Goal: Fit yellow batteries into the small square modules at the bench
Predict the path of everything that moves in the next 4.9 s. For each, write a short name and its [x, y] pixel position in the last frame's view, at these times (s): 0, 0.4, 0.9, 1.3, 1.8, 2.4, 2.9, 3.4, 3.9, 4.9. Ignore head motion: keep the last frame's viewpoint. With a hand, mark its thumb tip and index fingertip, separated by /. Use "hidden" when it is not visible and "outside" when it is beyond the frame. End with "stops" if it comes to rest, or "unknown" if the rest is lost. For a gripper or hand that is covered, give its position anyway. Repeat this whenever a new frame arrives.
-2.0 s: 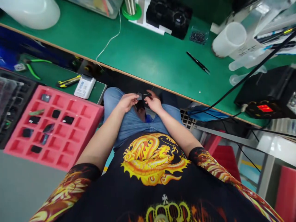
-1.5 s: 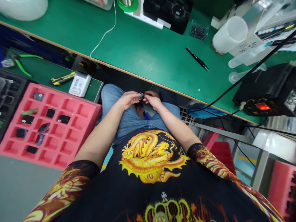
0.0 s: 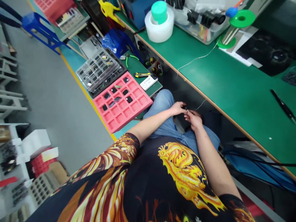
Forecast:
left hand: [187, 113]/[187, 106] [187, 113]/[188, 108] [186, 113]/[187, 109] [185, 112]/[185, 109] [182, 108]/[185, 107] [182, 110]/[183, 107] [182, 111]/[185, 107] stops

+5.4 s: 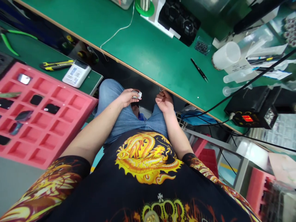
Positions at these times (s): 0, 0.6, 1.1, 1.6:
small square black module with shiny face: [138, 95] [139, 95] [142, 99] [141, 101]
left hand: [140, 96]/[140, 92] [141, 97]/[140, 93] [143, 100]/[143, 96] [144, 103]/[146, 99]
right hand: [161, 90]/[164, 93] [164, 92]/[165, 93] [142, 101]/[144, 99] [142, 102]/[143, 101]

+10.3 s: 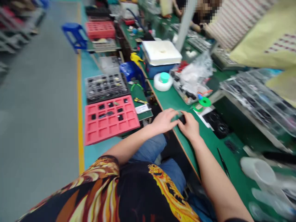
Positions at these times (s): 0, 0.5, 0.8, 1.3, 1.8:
left hand: [176, 121]/[177, 116] [179, 121]/[183, 114] [179, 119]/[183, 115] [183, 118]/[180, 113] [185, 117]/[181, 112]

